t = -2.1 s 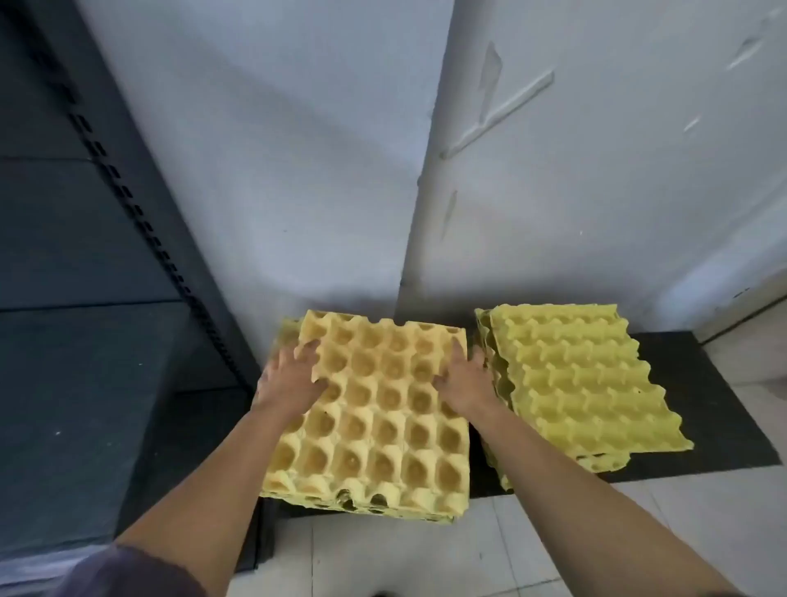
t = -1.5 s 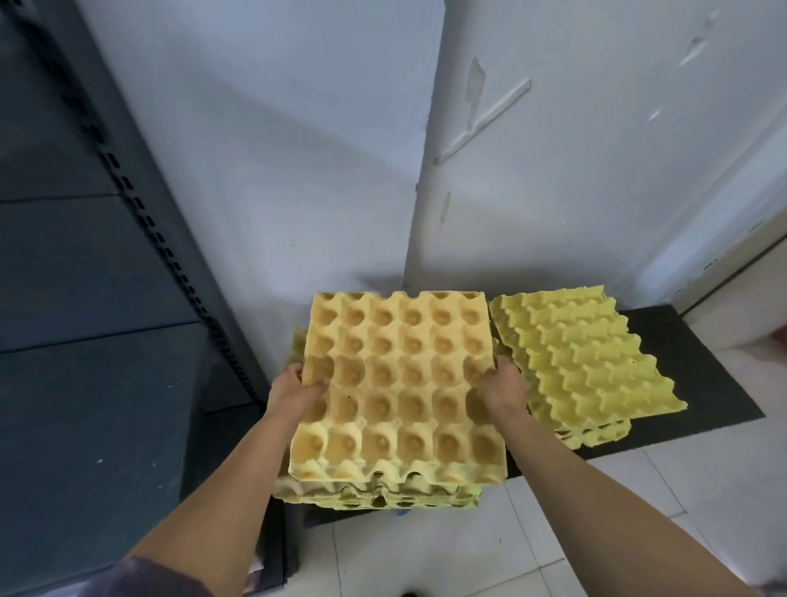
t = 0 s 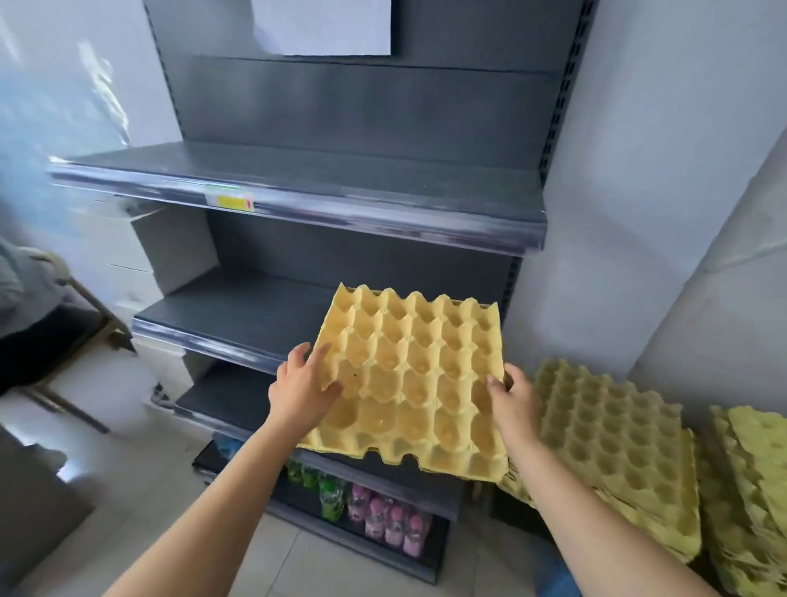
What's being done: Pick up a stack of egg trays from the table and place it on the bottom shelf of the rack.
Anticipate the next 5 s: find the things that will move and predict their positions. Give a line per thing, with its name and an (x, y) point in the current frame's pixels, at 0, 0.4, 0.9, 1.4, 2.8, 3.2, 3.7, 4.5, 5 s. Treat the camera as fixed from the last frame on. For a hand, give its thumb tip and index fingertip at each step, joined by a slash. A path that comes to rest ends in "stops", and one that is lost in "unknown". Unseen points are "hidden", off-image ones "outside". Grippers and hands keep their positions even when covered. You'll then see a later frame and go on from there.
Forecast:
golden yellow egg tray stack: (409, 375) (288, 343) (248, 319) (236, 313) (234, 296) stops
left hand: (340, 377)/(325, 339) (239, 432)/(263, 384) (192, 362)/(213, 334) (192, 326)/(206, 312) (187, 308)/(198, 302) (250, 296)/(258, 292) (444, 338)/(445, 337) (653, 350)/(651, 349) (608, 383)/(611, 379)
right hand: (490, 376)/(502, 364) (353, 336)/(366, 330) (296, 306)/(311, 303) (257, 308)/(273, 298) (226, 326)/(228, 311) (289, 317)/(296, 303) (547, 392)/(560, 384) (729, 397)/(730, 389) (684, 414)/(679, 406)

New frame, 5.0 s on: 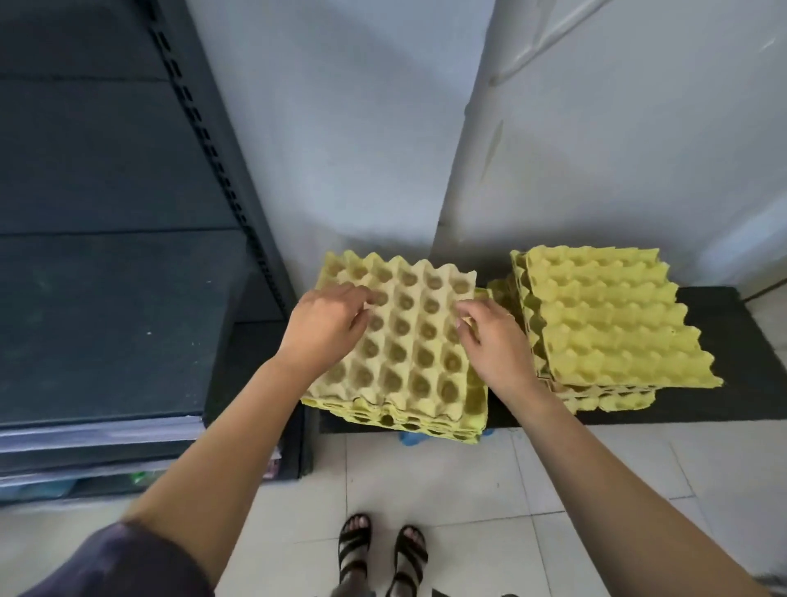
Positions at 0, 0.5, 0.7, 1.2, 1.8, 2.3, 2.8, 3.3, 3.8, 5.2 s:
beige egg tray stack: (393, 335) (390, 332) (390, 326) (377, 306) (369, 315) (227, 319) (74, 337) outside outside (93, 304)
orange-yellow egg tray stack: hidden hidden hidden hidden hidden (450, 324) (450, 324) (450, 324) (450, 324) (394, 337)
left hand: (364, 309)/(371, 299) (339, 338)/(300, 312) (333, 329)/(307, 313) (310, 308)/(285, 284) (279, 307)/(270, 295) (118, 329)/(83, 302) (100, 417)/(105, 367) (18, 373)/(38, 357) (19, 392)/(37, 368) (341, 350)/(319, 329)
right hand: (458, 319)/(456, 305) (445, 347)/(470, 343) (464, 351)/(469, 342) (459, 334)/(472, 328) (459, 340)/(470, 318) (369, 315)/(364, 287) (225, 321)/(232, 299) (161, 339)/(172, 295) (146, 350)/(161, 311) (462, 362)/(469, 356)

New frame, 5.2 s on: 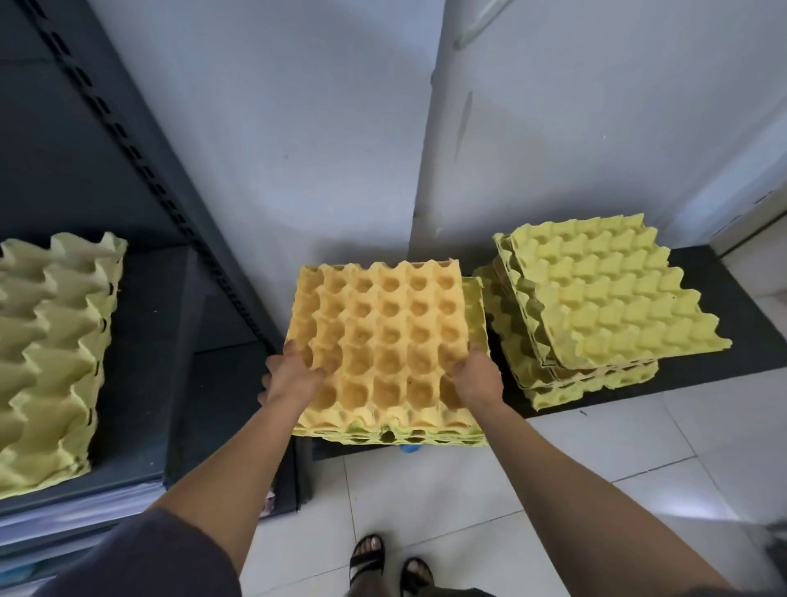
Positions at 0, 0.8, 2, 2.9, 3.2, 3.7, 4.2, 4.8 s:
orange-yellow egg tray stack: (381, 342) (372, 317) outside outside outside outside outside outside
left hand: (325, 368)/(297, 347) (270, 332)/(247, 334) outside unknown
right hand: (462, 361)/(468, 354) (481, 346)/(478, 329) outside outside outside outside outside outside

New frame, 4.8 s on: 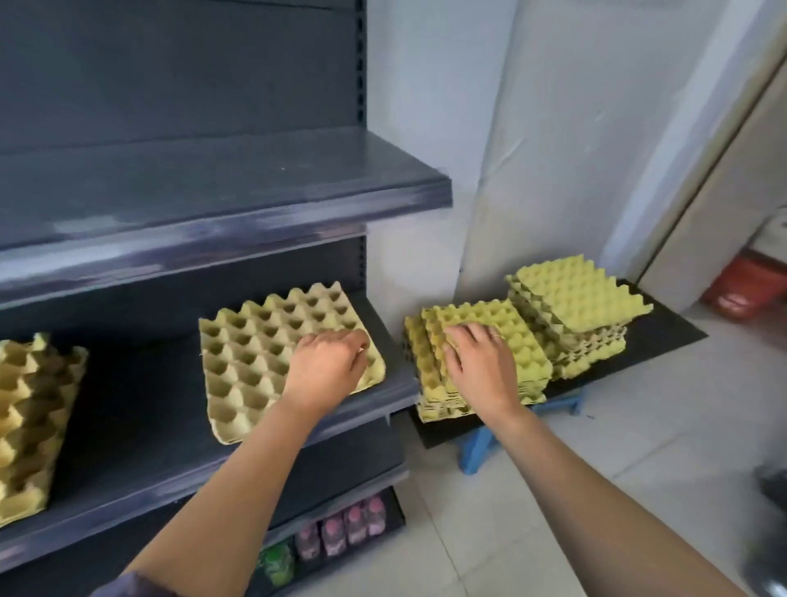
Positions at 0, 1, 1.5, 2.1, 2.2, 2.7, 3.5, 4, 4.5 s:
lemon yellow egg tray stack: (486, 345) (472, 360) (461, 371) (467, 332) (470, 326) (458, 324) (285, 344) (271, 356) (264, 353)
left hand: (360, 346)/(360, 345) (476, 327)/(470, 318) (454, 354)/(433, 359) (458, 320)/(431, 314) (460, 315)/(433, 306) (464, 332)/(419, 318) (305, 394)/(285, 355) (270, 388)/(263, 372) (297, 358)/(292, 343)
right hand: (450, 347)/(450, 336) (539, 331)/(537, 320) (527, 348)/(532, 348) (546, 320)/(543, 313) (550, 315)/(547, 309) (559, 315)/(556, 302) (374, 320)/(377, 305) (343, 330)/(350, 314) (366, 316)/(362, 299)

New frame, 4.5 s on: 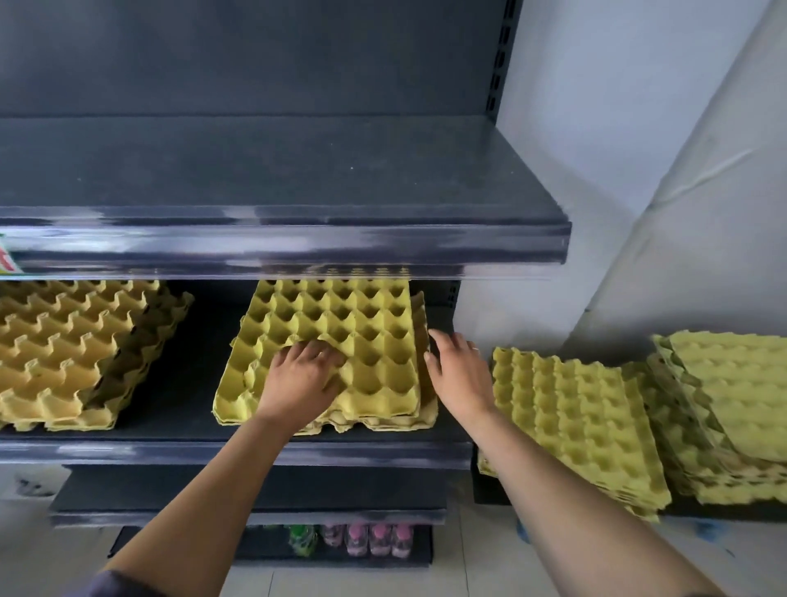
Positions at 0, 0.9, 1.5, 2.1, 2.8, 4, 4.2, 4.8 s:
lemon yellow egg tray stack: (575, 421) (575, 421) (558, 416) (586, 386) (586, 398) (354, 339) (355, 339) (334, 332)
left hand: (336, 376)/(339, 356) (561, 415)/(559, 400) (518, 418)/(490, 405) (550, 386)/(516, 361) (614, 460)/(584, 404) (297, 436)/(302, 384) (308, 422)/(304, 379) (405, 371)/(407, 353)
right hand: (427, 351)/(431, 328) (659, 436)/(654, 422) (638, 445)/(628, 429) (685, 422)/(677, 396) (754, 456)/(745, 414) (430, 338)/(443, 321) (429, 338)/(443, 319) (491, 347)/(491, 329)

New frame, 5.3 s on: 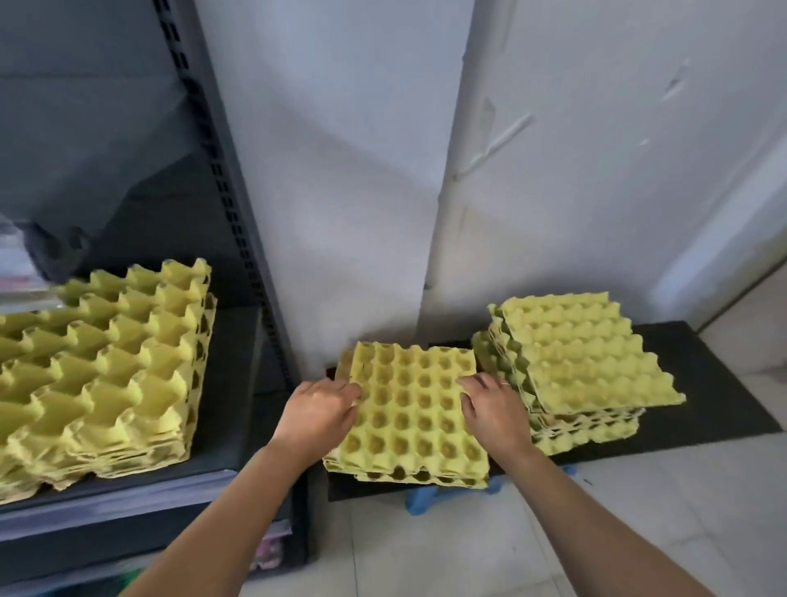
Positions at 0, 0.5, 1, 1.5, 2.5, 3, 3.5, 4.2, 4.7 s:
lemon yellow egg tray stack: (409, 409) (409, 409) (416, 406) (419, 381) (320, 543) outside outside outside outside
left hand: (357, 399)/(362, 390) (378, 413)/(378, 390) (367, 417)/(356, 413) (363, 384)/(350, 380) outside/(158, 585) outside outside outside outside
right hand: (465, 393)/(456, 378) (474, 417)/(476, 400) (479, 427)/(477, 423) (490, 411)/(487, 395) (462, 515)/(456, 467) outside/(5, 528) outside outside outside

